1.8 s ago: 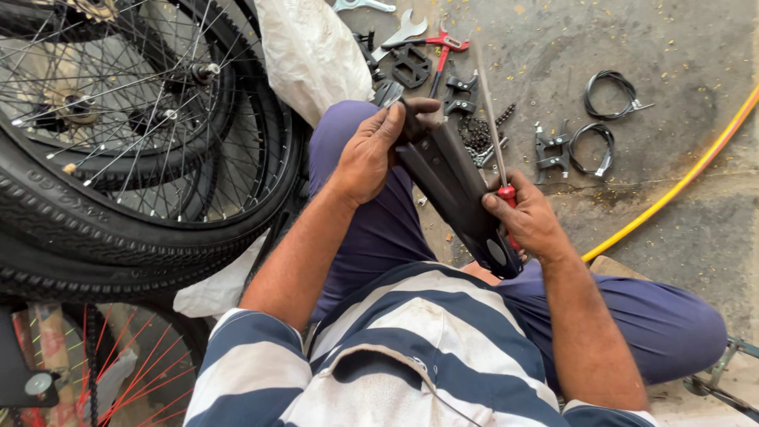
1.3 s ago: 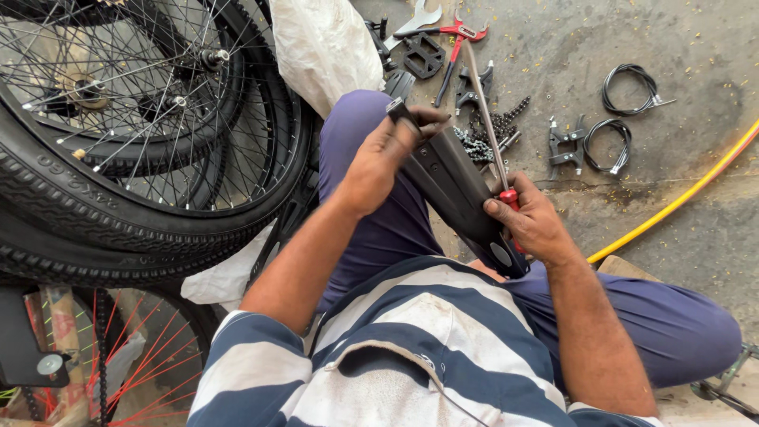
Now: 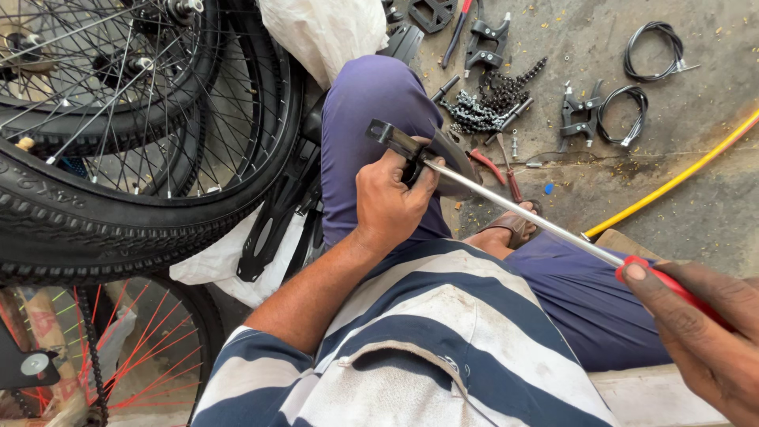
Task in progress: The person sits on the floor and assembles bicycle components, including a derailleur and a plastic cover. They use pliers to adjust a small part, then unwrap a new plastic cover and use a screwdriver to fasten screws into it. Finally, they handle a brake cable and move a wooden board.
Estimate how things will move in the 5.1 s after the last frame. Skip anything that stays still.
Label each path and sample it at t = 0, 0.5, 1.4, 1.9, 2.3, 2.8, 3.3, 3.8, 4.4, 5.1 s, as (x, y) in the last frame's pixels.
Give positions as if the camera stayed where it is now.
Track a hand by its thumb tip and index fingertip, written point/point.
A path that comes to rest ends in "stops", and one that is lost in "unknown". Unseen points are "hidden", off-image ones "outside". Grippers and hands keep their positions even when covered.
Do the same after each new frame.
red-handled screwdriver: (581, 244) (580, 250) (579, 259) (567, 233) (528, 188) (534, 185) (562, 237) (554, 236) (548, 246) (550, 246)
left hand: (437, 162)/(430, 144) (433, 163)/(427, 142) (434, 166)/(431, 145) (425, 162)/(415, 149) (421, 148)/(416, 132) (431, 151)/(408, 135) (429, 174)/(411, 141) (426, 174)/(412, 143) (427, 172)/(418, 148) (426, 176)/(414, 150)
right hand: (667, 311)/(628, 267) (665, 331)/(634, 291) (666, 322)/(652, 272) (634, 299)/(615, 261) (625, 217)/(585, 210) (594, 244)/(587, 199) (623, 296)/(625, 263) (618, 285)/(613, 244) (625, 296)/(615, 261) (623, 300)/(591, 278)

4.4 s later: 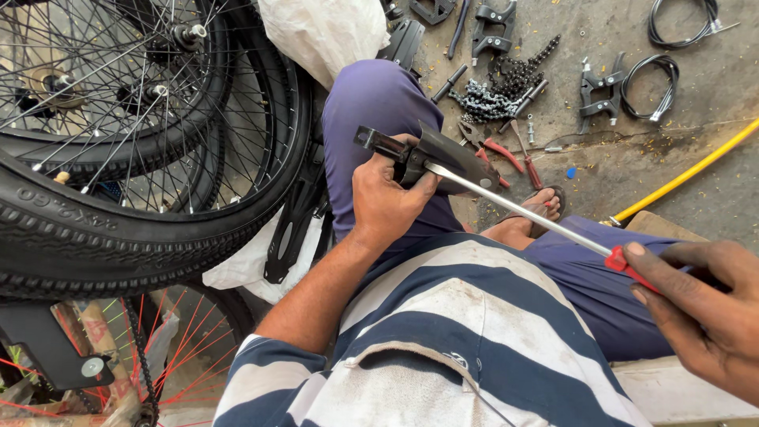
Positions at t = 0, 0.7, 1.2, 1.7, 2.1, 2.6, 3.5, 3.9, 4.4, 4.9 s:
black plastic mudguard: (436, 159) (434, 157) (437, 162) (433, 165) (442, 163) (436, 158) (275, 141) hidden hidden hidden
red-handled screwdriver: (569, 236) (569, 230) (562, 231) (557, 230) (561, 226) (575, 222) (458, 130) stops
left hand: (434, 170)/(422, 146) (432, 174)/(419, 148) (434, 174)/(423, 150) (431, 179)/(419, 154) (434, 176)/(423, 147) (434, 171)/(420, 142) (267, 171)/(301, 168) (326, 157)/(341, 159) (294, 85)/(291, 81) (515, 18)/outside
right hand: (651, 287)/(638, 251) (652, 290)/(614, 269) (630, 288)/(601, 246) (623, 280)/(592, 254) (633, 284)/(600, 254) (636, 271)/(617, 233) (458, 192)/(464, 169) (490, 173)/(493, 151) (604, 121)/(609, 107) (586, 121)/(595, 116)

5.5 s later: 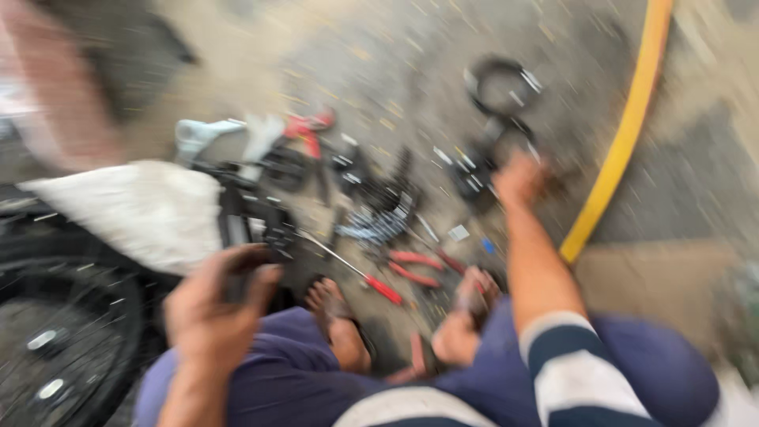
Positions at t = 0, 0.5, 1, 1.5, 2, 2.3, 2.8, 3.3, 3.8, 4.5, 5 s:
black brake cable: (510, 140) (501, 140) (422, 290) (407, 323) (397, 298) (429, 330) (417, 352) (421, 338) (428, 340) (395, 252) (408, 258)
left hand: (274, 267)/(255, 249) (295, 245)/(274, 225) (414, 297)/(402, 279) (404, 319)/(403, 307) (340, 284)/(350, 270) (410, 370)/(410, 354) (397, 333)/(399, 323) (401, 328)/(402, 322) (413, 339)/(409, 321) (237, 270)/(245, 259) (371, 297)/(378, 284)
right hand: (502, 159)/(514, 140) (500, 137)/(530, 119) (441, 274)/(428, 251) (426, 318)/(421, 297) (432, 284)/(431, 264) (439, 298)/(431, 283) (422, 335)/(416, 313) (420, 308)/(412, 292) (422, 313)/(419, 302) (560, 228)/(568, 224) (443, 284)/(441, 266)

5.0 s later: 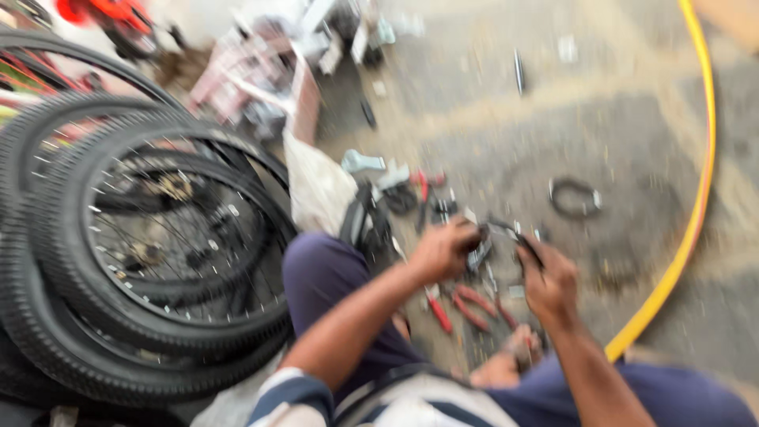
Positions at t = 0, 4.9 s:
black brake cable: (500, 230) (410, 224)
left hand: (467, 247)/(477, 236) (367, 161)/(364, 145)
right hand: (523, 249)/(524, 237) (409, 238)/(414, 234)

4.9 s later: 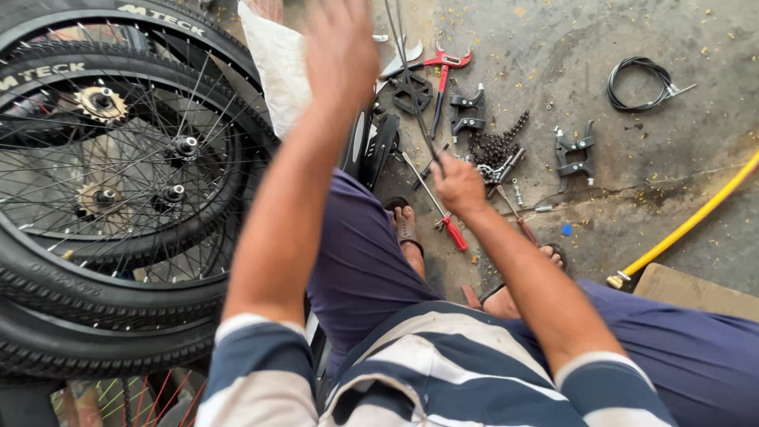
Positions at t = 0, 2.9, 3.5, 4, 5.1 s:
black brake cable: (425, 130) hidden (572, 4) stops
left hand: (370, 54)/(365, 25) (158, 174)/(107, 162) (349, 148)/(340, 127) (401, 169)/(393, 143) outside
right hand: (427, 159)/(433, 151) (603, 293)/(625, 264) (685, 305)/(703, 268) (678, 292)/(693, 261) outside

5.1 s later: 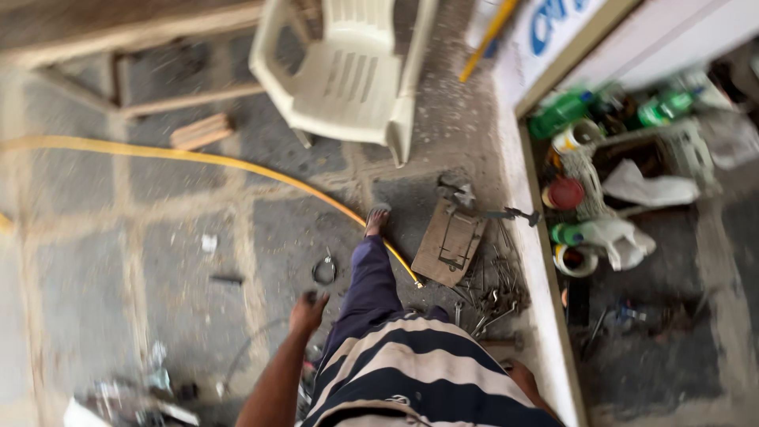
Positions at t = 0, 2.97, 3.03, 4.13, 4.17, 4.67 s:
cream plastic chair: (346, 77) hidden outside (663, 300) (663, 300) hidden
left hand: (332, 289)/(317, 287) (563, 322)/(567, 305) (507, 309)/(511, 291) (349, 288)/(340, 275) (343, 282)/(335, 269) (255, 207)/(247, 206)

